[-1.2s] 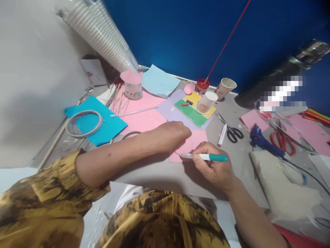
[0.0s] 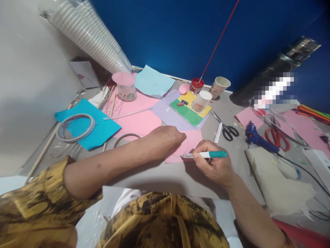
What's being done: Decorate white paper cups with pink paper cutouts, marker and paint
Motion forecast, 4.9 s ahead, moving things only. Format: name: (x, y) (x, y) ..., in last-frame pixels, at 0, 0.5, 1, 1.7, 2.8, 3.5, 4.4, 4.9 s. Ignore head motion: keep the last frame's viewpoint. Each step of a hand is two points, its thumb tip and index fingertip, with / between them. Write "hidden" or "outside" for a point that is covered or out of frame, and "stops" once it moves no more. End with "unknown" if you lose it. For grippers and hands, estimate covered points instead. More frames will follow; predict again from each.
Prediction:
white marker with teal end: (204, 155) (213, 149) (209, 149) (200, 131) (209, 138) (210, 142) (202, 147) (208, 142)
rounded pink paper cutout template: (179, 148) (180, 148) (180, 146) (176, 140) (180, 143) (180, 143) (179, 140) (161, 118)
left hand: (170, 145)/(175, 146) (169, 146)/(174, 146) (166, 147)/(173, 146) (171, 154)/(179, 147) (169, 152)/(178, 149) (170, 152)/(178, 148) (174, 146)/(177, 136) (156, 130)/(158, 127)
right hand: (197, 152)/(199, 157) (202, 149)/(205, 153) (202, 144)/(205, 149) (194, 129)/(194, 133) (200, 135)/(202, 141) (203, 140)/(204, 147) (196, 153)/(192, 149) (199, 147)/(196, 140)

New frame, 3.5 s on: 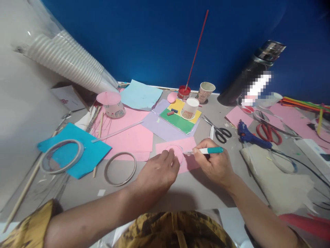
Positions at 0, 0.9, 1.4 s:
white marker with teal end: (204, 151) (197, 155) (203, 149)
rounded pink paper cutout template: (175, 154) (174, 151) (151, 134)
left hand: (166, 166)/(174, 160) (170, 158)/(171, 148) (147, 147)/(150, 143)
right hand: (196, 150)/(199, 156) (192, 163)/(189, 159) (195, 157)/(191, 149)

